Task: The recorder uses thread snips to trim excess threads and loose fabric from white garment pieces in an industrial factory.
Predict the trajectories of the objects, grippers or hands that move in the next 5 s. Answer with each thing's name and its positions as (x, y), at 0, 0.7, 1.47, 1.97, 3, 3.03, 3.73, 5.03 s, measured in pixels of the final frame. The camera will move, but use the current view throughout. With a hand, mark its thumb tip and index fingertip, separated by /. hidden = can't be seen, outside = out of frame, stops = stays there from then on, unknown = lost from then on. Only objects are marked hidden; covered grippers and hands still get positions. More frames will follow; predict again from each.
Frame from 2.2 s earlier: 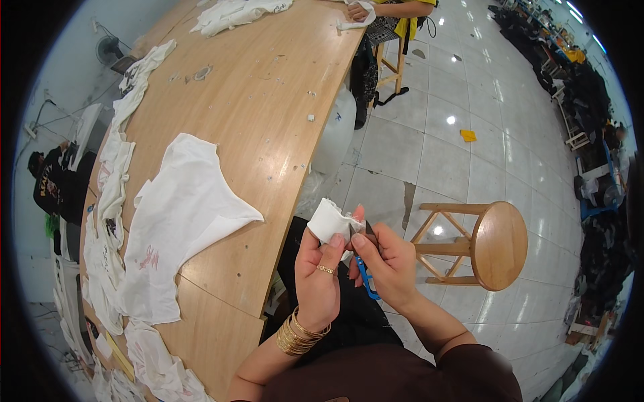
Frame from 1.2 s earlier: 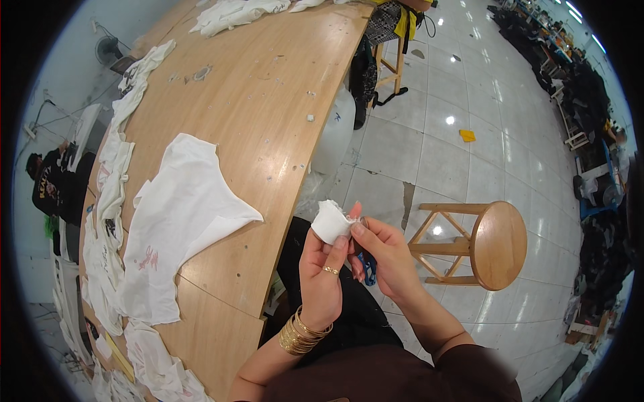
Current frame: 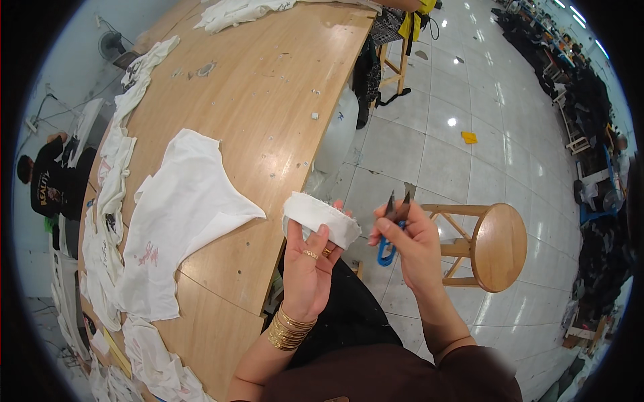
blue-handled thread snips: (393, 225) (368, 262) (364, 264) (363, 263) (374, 254) (375, 254) (374, 248) (366, 252)
left hand: (321, 224)/(318, 201) (326, 227)/(327, 200) (324, 228)/(322, 198) (329, 232)/(319, 200) (329, 233)/(318, 201) (329, 233)/(318, 201) (334, 235)/(321, 203) (340, 239)/(328, 208)
right hand: (385, 216)/(383, 215) (351, 254)/(359, 252) (346, 254)/(351, 253) (346, 253)/(356, 254) (359, 241)/(360, 241) (360, 241)/(360, 242) (352, 242)/(358, 244) (352, 243)/(357, 244)

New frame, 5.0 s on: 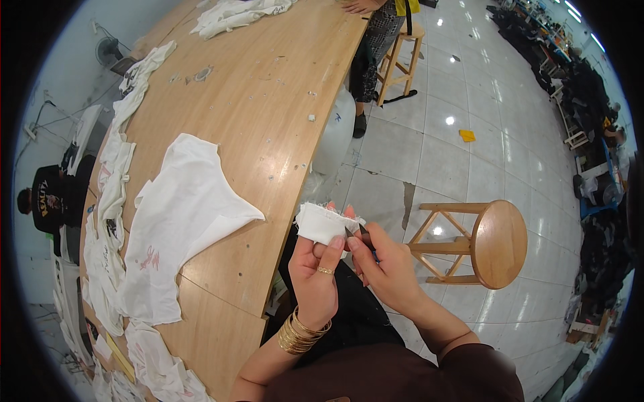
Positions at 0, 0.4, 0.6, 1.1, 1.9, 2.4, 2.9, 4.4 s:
small white fabric band: (326, 224) (327, 224) (327, 224) (327, 224) (330, 221) (312, 223) (319, 225) (324, 225)
blue-handled thread snips: (365, 251) (365, 252) (364, 252) (363, 259) (374, 264) (400, 236) (362, 264) (361, 261)
left hand: (339, 238)/(327, 208) (337, 238)/(327, 206) (337, 238)/(326, 205) (339, 238)/(328, 207) (337, 235)/(320, 201) (312, 230)/(308, 207) (327, 238)/(325, 212) (331, 239)/(330, 214)
right hand: (351, 243)/(357, 243) (353, 240)/(358, 242) (351, 242)/(356, 244) (353, 238)/(352, 246) (370, 228)/(369, 253) (387, 216)/(385, 226) (339, 253)/(345, 255) (345, 250)/(350, 255)

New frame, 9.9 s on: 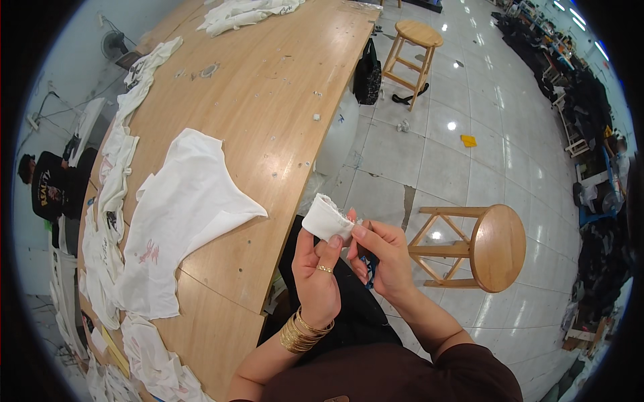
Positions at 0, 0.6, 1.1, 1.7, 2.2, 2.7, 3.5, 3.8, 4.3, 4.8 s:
small white fabric band: (327, 219) (320, 227) (330, 243) (329, 237) (325, 235) (327, 237) (328, 244) (330, 246) (335, 248) (335, 249)
blue-handled thread snips: (367, 263) (376, 245) (392, 250) (376, 260) (385, 263) (388, 255) (370, 239) stops
left hand: (336, 238)/(326, 207) (328, 244)/(315, 212) (329, 250)/(328, 229) (338, 257)/(320, 221) (325, 244)/(322, 224) (330, 246)/(326, 235) (328, 250)/(329, 245) (329, 249)/(331, 247) stops
right hand: (360, 226)/(354, 252) (355, 246)/(356, 242) (361, 248)/(359, 235) (359, 247)/(358, 242) (358, 268)/(356, 259) (361, 249)/(355, 228) (369, 250)/(349, 215) (370, 251)/(350, 217) stops

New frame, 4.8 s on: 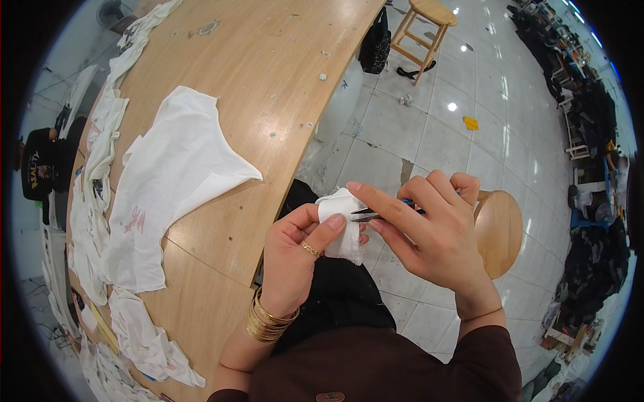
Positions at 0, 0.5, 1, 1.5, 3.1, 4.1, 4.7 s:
small white fabric band: (341, 219) (343, 221) (343, 221) (343, 221) (341, 214) (332, 196) (334, 202)
blue-handled thread snips: (386, 212) (388, 213) (386, 212) (384, 212) (419, 202) (396, 243) (419, 230)
left hand: (336, 216)/(340, 216) (331, 214)/(342, 212) (335, 214)/(346, 214) (339, 216)/(348, 210) (343, 219)/(344, 217) (346, 230)/(319, 179) (343, 234)/(314, 177)
right hand: (384, 223)/(364, 189) (385, 222)/(363, 189) (387, 221)/(362, 189) (380, 223)/(364, 191) (385, 217)/(405, 207) (372, 233)/(365, 209) (388, 218)/(385, 199)

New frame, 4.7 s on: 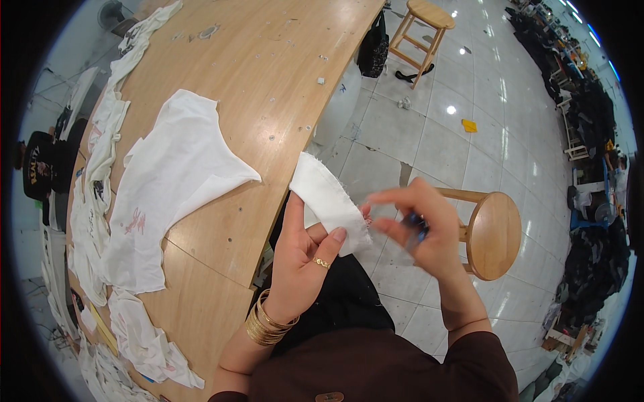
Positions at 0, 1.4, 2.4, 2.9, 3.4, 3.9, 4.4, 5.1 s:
blue-handled thread snips: (415, 229) (412, 217) (395, 221) (395, 222) (390, 224) (389, 227) (391, 223) (393, 223)
left hand: (340, 233)/(312, 178) (351, 238)/(326, 187) (351, 238)/(319, 188) (352, 237)/(322, 187) (349, 237)/(317, 184) (349, 238)/(318, 187) stops
right hand: (385, 218)/(381, 199) (393, 230)/(401, 198) (389, 233)/(386, 207) (387, 234)/(386, 209) (369, 241)/(368, 208) (378, 238)/(380, 208) (380, 234)/(387, 214) (389, 231)/(393, 215)

